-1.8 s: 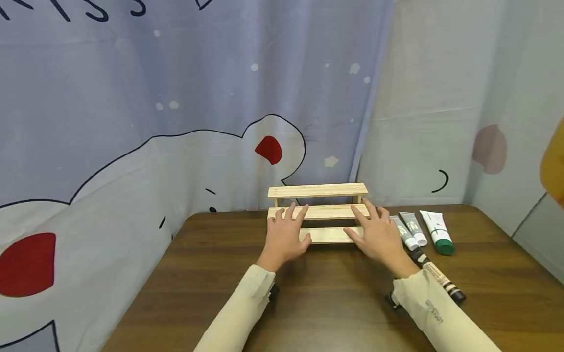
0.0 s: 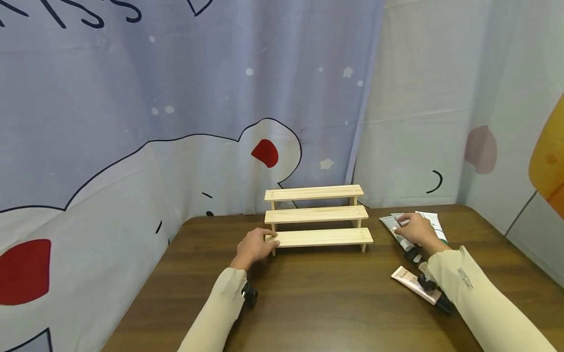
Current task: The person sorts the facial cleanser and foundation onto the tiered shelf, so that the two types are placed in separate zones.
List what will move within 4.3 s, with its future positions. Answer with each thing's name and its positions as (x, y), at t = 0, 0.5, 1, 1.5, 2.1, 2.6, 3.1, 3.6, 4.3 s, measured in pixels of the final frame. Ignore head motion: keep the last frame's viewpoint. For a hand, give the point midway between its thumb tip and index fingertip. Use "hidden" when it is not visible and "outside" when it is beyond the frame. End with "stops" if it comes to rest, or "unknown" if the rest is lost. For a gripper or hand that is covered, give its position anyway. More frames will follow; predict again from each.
clear tube with white cap: (396, 232) (391, 232) (389, 234) (385, 225) (382, 213) (366, 203) (349, 197) (336, 192) (314, 179)
right hand: (392, 226) (386, 229) (382, 228) (379, 219) (377, 206) (364, 196) (347, 190) (334, 186) (315, 174)

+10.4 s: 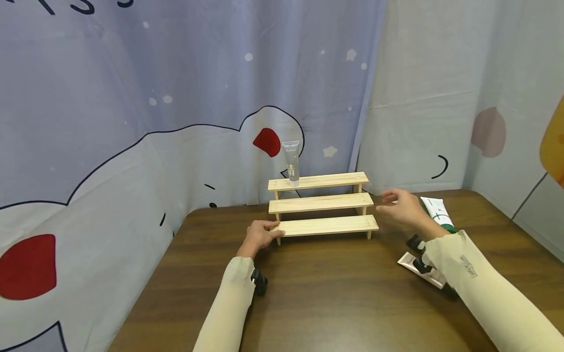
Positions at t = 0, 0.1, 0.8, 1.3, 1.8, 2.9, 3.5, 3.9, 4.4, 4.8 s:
clear tube with white cap: (413, 212) (413, 212) (413, 212) (411, 214) (411, 215) (405, 212) (395, 201) (382, 194) (363, 185) (349, 178)
right hand: (373, 200) (377, 200) (401, 204) (408, 208) (407, 209) (398, 207) (387, 197) (376, 190) (357, 182) (344, 175)

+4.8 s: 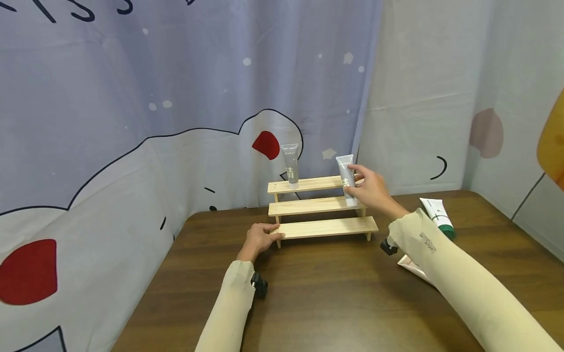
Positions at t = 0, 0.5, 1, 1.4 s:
clear tube with white cap: (347, 180) (339, 173) (329, 169) (325, 166)
right hand: (343, 177) (335, 170) (327, 168) (324, 166)

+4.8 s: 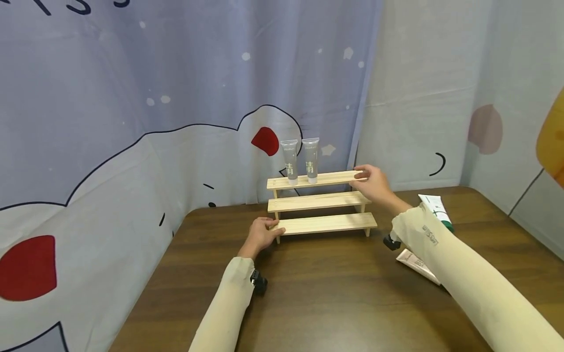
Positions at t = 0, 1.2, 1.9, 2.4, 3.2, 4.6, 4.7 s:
white tube with green cap: (437, 212) (437, 212) (437, 212) (434, 215) (432, 215) (406, 189) (402, 187)
right hand: (348, 175) (398, 190) (422, 201) (434, 206) (429, 209) (402, 187) (398, 185)

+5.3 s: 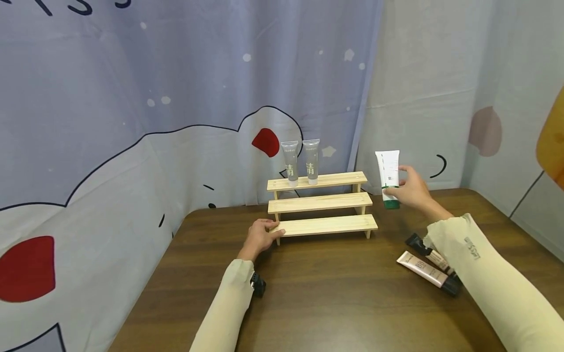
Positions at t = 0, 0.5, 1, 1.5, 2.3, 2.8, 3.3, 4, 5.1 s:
white tube with green cap: (389, 179) (379, 172) (362, 165) (352, 160) (342, 155) stops
right hand: (387, 178) (377, 174) (361, 168) (350, 163) (341, 158) (340, 158) (339, 160) (345, 168) (373, 198)

